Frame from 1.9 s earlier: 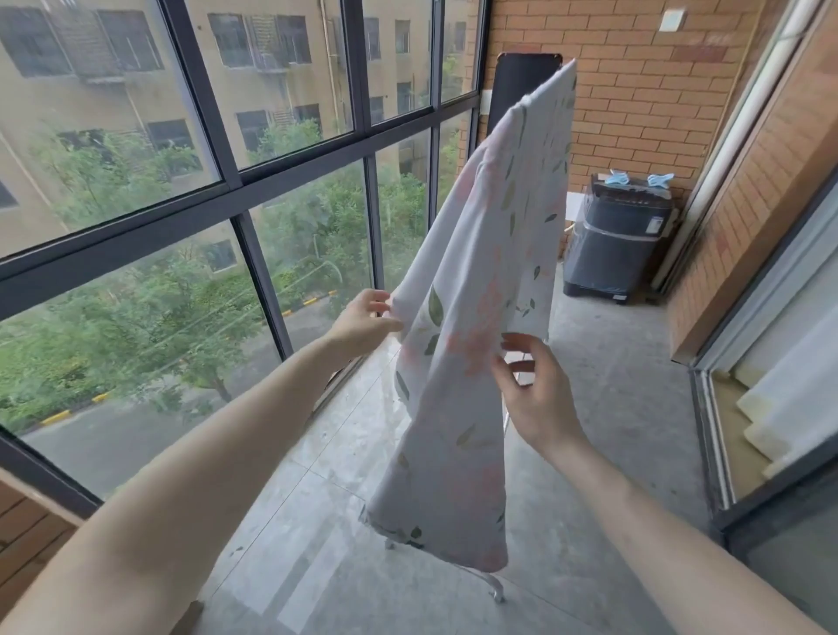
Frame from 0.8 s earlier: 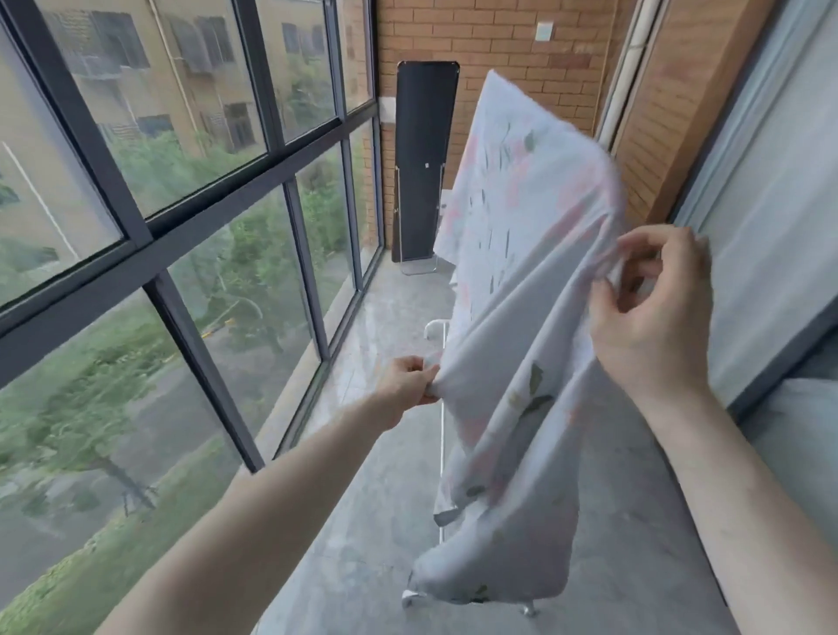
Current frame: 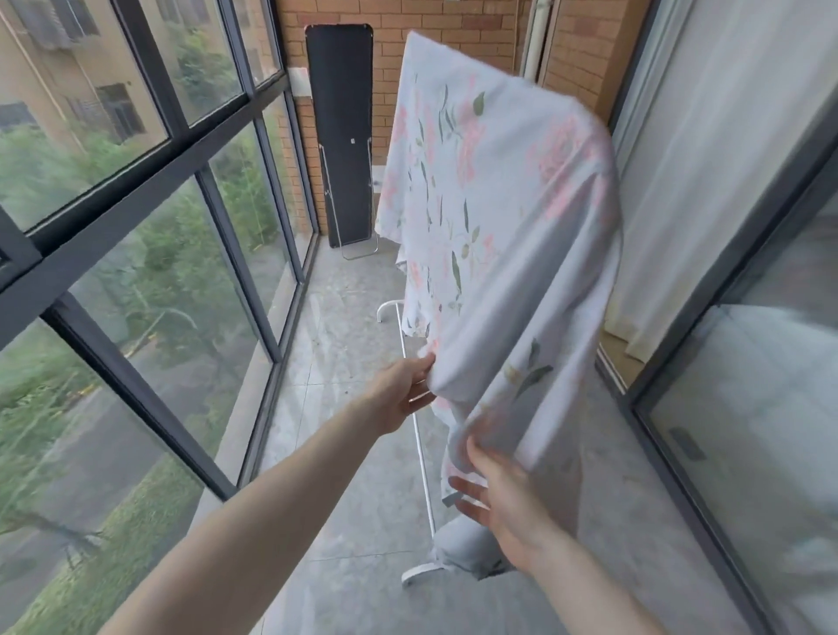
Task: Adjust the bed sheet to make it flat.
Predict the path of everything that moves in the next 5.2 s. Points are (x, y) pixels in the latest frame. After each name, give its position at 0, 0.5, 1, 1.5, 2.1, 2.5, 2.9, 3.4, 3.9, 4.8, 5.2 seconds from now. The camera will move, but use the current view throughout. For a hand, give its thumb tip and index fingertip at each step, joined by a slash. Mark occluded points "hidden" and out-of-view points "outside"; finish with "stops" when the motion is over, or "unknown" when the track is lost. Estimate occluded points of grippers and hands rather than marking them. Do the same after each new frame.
floral bed sheet: (498, 268) (481, 254) (475, 255) (478, 261) (482, 264) (449, 255) (440, 268) (460, 273) (575, 276) stops
left hand: (433, 360)/(436, 364) (441, 352)/(440, 355) (436, 372)/(431, 373) (440, 392)/(432, 396) (428, 416)/(425, 425) (421, 457)/(416, 411) (417, 427)/(432, 410) (379, 447)/(394, 435) (394, 411)/(406, 399) (277, 254)/(288, 247) (302, 225)/(310, 219)
right hand: (463, 437)/(458, 442) (509, 419)/(472, 432) (487, 443)/(490, 436) (512, 491)/(486, 512) (513, 515)/(486, 507) (431, 402)/(437, 407) (496, 445)/(479, 439) (568, 485)/(560, 490) (404, 447)/(430, 447) (312, 267)/(344, 254) (333, 231)/(359, 225)

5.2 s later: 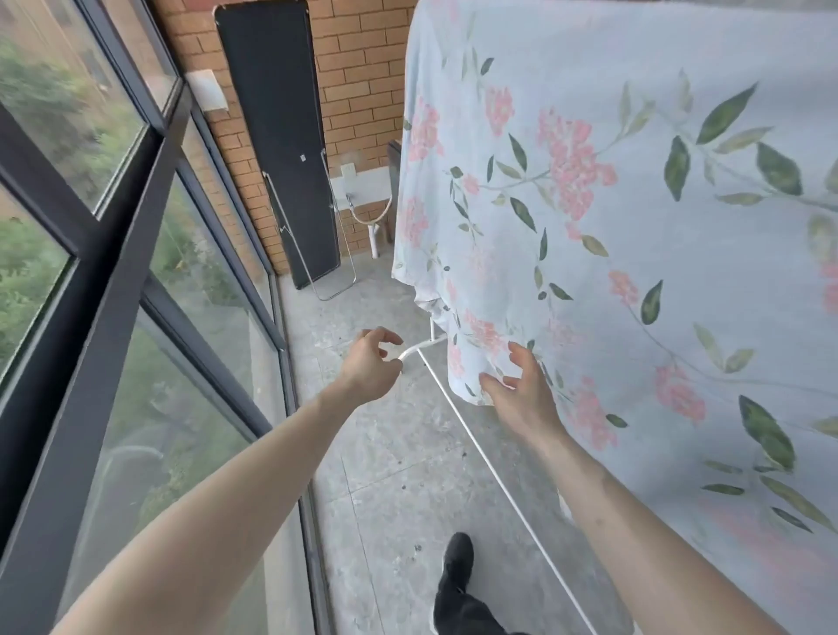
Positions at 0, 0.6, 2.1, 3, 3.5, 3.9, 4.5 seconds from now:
floral bed sheet: (628, 275) (628, 275) (497, 239) (498, 262) (494, 281) (501, 271) (781, 374)
left hand: (395, 362)/(400, 346) (379, 285)/(378, 275) (410, 273)/(407, 276) (417, 290)/(416, 293) (421, 304)/(420, 308) (418, 306)/(413, 313) (418, 236)/(421, 225)
right hand: (486, 379)/(510, 347) (444, 291)/(459, 285) (458, 314)/(461, 326) (454, 356)/(452, 356) (463, 366)/(453, 374) (454, 363)/(454, 372) (446, 312)/(463, 321)

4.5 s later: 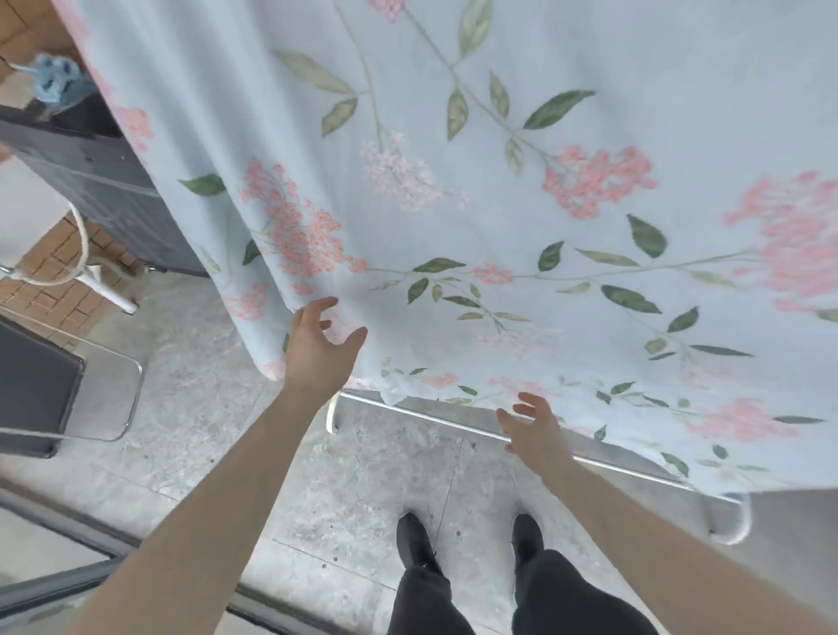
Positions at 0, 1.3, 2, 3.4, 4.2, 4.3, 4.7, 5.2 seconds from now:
floral bed sheet: (498, 229) (498, 229) (498, 229) outside outside outside outside outside
left hand: (363, 330)/(339, 301) outside outside outside outside outside outside outside
right hand: (500, 409)/(518, 395) outside outside outside outside outside outside outside

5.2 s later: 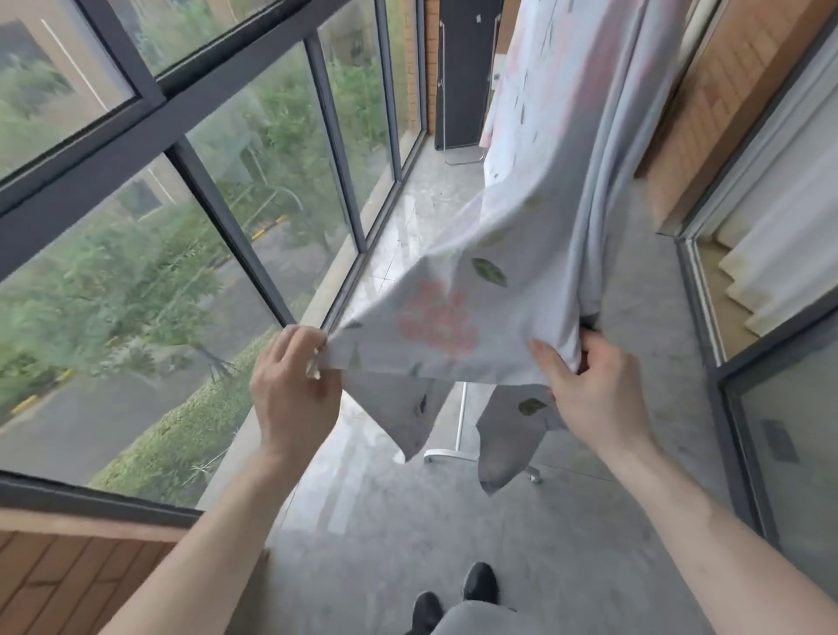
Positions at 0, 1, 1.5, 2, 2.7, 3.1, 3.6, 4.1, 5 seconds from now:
floral bed sheet: (537, 236) (610, 206) (729, 146) (734, 170) (712, 142) (720, 147) (762, 145) (671, 146) (731, 109)
left hand: (322, 361)/(325, 361) (551, 315)/(522, 294) (583, 305)/(568, 303) (576, 294)/(605, 356) (597, 293)/(572, 249) (601, 288)/(540, 247) (507, 193)/(497, 220) (451, 234)/(444, 240) (637, 10)/(642, 12)
right hand: (537, 341)/(562, 374) (563, 333)/(565, 338) (647, 387)/(655, 390) (592, 312)/(594, 260) (606, 306)/(599, 301) (665, 292)/(662, 315) (755, 277)/(779, 308) (630, 290)/(625, 268) (597, 221)/(593, 236)

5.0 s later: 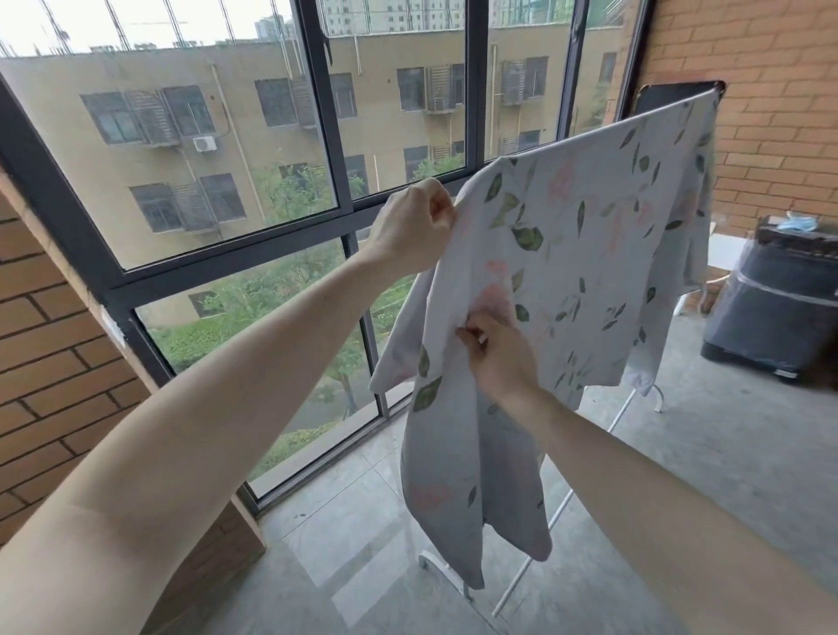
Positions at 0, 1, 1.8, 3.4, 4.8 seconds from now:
floral bed sheet: (557, 281) (550, 309) (536, 295) (596, 277) (647, 204)
left hand: (440, 212)/(450, 214) (441, 194)/(442, 206) (454, 221)/(452, 223) (610, 170)/(586, 131) (694, 126)/(683, 106)
right hand: (464, 328)/(467, 340) (437, 373)/(449, 390) (493, 359)/(498, 378) (658, 328)/(651, 323) (754, 172)/(754, 163)

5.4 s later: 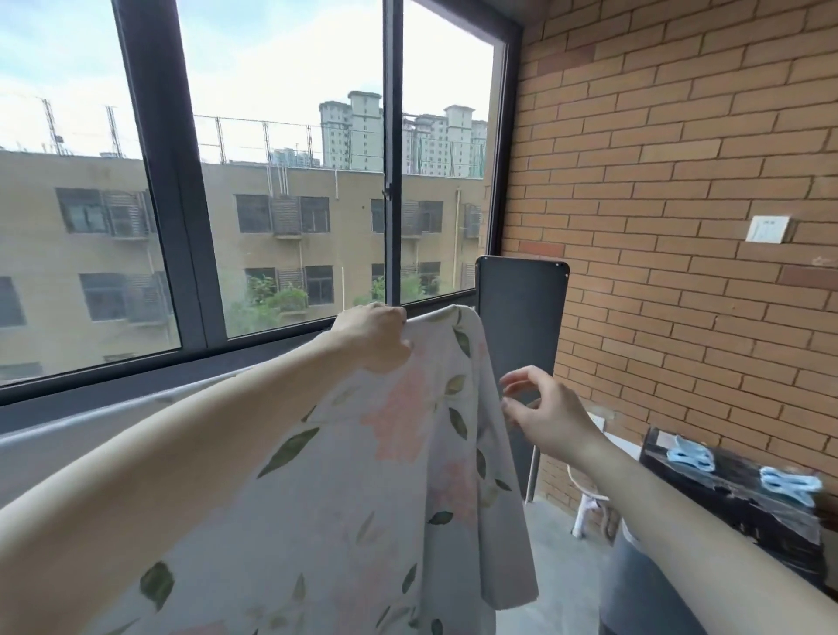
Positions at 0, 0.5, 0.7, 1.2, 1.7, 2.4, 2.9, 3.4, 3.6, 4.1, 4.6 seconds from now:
floral bed sheet: (340, 491) (377, 428) (379, 421) (412, 417) (412, 445) (416, 454) (419, 462) (421, 456) (417, 463) (419, 464) (428, 462)
left hand: (411, 334)/(404, 320) (438, 302)/(433, 309) (447, 299)/(437, 306) (444, 294)/(445, 305) (438, 299)/(435, 314) (435, 298)/(430, 317) stops
right hand: (503, 393)/(502, 383) (492, 326)/(489, 320) (485, 326)/(478, 329) (483, 318)/(484, 326) (446, 322)/(450, 327) (471, 342)/(463, 361) (484, 386)/(485, 394) (503, 371)/(505, 370) (485, 418)/(496, 420) (497, 440)/(505, 457) (493, 323)/(481, 321)

